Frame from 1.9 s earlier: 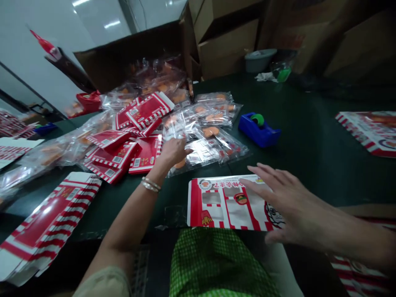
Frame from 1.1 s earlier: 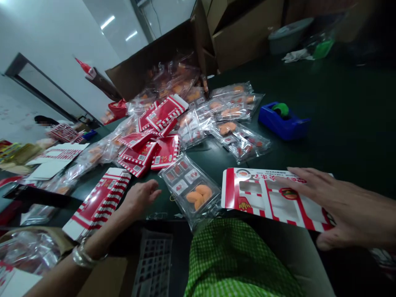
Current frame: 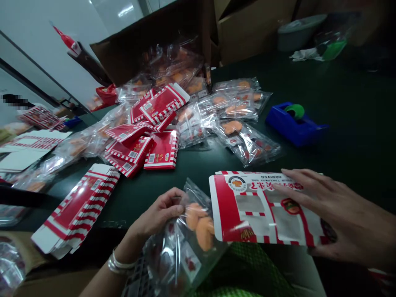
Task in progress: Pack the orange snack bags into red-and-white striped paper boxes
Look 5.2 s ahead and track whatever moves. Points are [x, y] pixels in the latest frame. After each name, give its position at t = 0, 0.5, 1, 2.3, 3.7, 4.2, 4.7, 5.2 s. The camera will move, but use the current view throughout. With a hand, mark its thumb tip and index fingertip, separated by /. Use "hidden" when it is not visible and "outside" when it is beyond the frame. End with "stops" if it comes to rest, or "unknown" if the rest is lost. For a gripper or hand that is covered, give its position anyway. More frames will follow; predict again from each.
red-and-white striped paper box: [269, 208] [258, 203] [256, 208] [243, 217] outside outside outside outside
clear bag of orange snacks: [184, 246] [191, 211] [187, 223] [239, 219] hidden hidden hidden hidden
left hand: [186, 207]/[187, 202] [212, 186]/[218, 182] [204, 194]/[199, 184] [213, 224]/[215, 211] [209, 237]/[212, 239] [231, 242]/[227, 244] [225, 247]/[222, 252] [222, 244]/[224, 251]
right hand: [304, 230]/[273, 190] [292, 225]/[264, 184] [288, 224]/[261, 186] [315, 250]/[327, 198] [271, 257]/[262, 249] [264, 245]/[263, 249] [253, 251]/[265, 258] [257, 252]/[260, 261]

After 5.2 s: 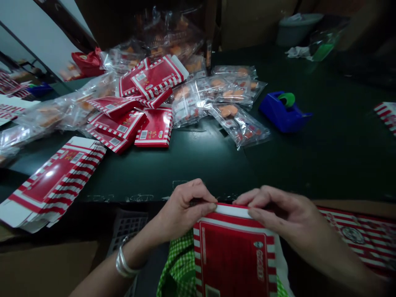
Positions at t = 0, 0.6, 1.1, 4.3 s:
red-and-white striped paper box: [235, 256] [246, 259] [244, 262] [248, 230]
left hand: [216, 206]/[217, 212] [220, 198]/[218, 202] [215, 201]/[217, 201] [228, 192]/[224, 178]
right hand: [248, 210]/[249, 217] [258, 207]/[252, 210] [257, 205]/[255, 204] [317, 101]/[317, 112]

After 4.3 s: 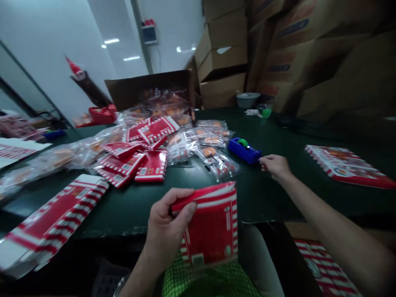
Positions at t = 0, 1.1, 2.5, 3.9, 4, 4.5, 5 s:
red-and-white striped paper box: [209, 227] [229, 274] [216, 283] [218, 265] [216, 262] [212, 267] [219, 277]
left hand: [197, 204]/[196, 197] [209, 229]/[214, 223] [224, 244]/[233, 246] [208, 247]/[213, 215] [209, 249]/[214, 217] [211, 247]/[222, 238] [217, 243]/[215, 244]
right hand: [254, 148]/[257, 154] [240, 212]/[247, 208] [234, 256]/[238, 233] [241, 260]/[224, 237] [245, 259]/[225, 236] [247, 256]/[226, 239] [242, 291]/[234, 285]

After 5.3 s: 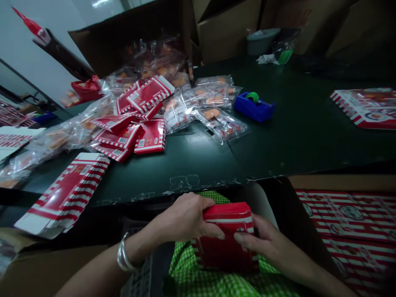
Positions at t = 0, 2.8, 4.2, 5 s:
red-and-white striped paper box: [226, 237] hidden [369, 81] [369, 81]
red-and-white striped paper box: [150, 136] [149, 133] [272, 164] [254, 167]
clear bag of orange snacks: [178, 113] [178, 113] [173, 138] [160, 162]
left hand: [227, 235]/[212, 223] [163, 145]/[162, 132] [183, 148]/[183, 147] [171, 173]/[171, 151]

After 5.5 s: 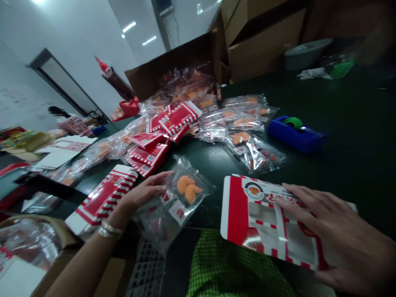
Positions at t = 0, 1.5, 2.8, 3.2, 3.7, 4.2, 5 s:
red-and-white striped paper box: [282, 221] [227, 212] [269, 293] outside outside outside outside
clear bag of orange snacks: [174, 202] [224, 213] hidden hidden hidden hidden hidden
left hand: [169, 190]/[177, 175] [209, 208]/[213, 198] [231, 241]/[233, 228] [239, 240]/[230, 228] [247, 238]/[248, 245] [270, 253]/[270, 254] [270, 265]/[281, 264]
right hand: [303, 252]/[277, 201] [249, 234]/[218, 192] [289, 264]/[274, 229] [300, 250]/[291, 225] [297, 256]/[280, 247] [301, 263]/[291, 258] outside/[337, 280]

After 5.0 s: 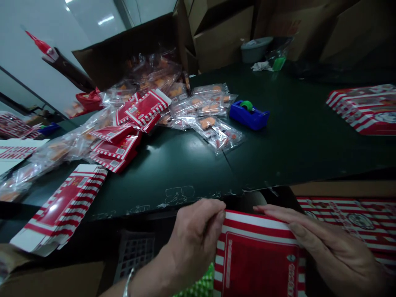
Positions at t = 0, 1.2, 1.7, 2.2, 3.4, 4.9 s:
red-and-white striped paper box: [259, 260] hidden hidden hidden [251, 220] [296, 199]
right hand: [285, 224]/[265, 211] [262, 102]/[269, 100] [260, 99]/[259, 102] [255, 113]/[253, 116] [277, 228]/[265, 230] [344, 166]/[337, 134]

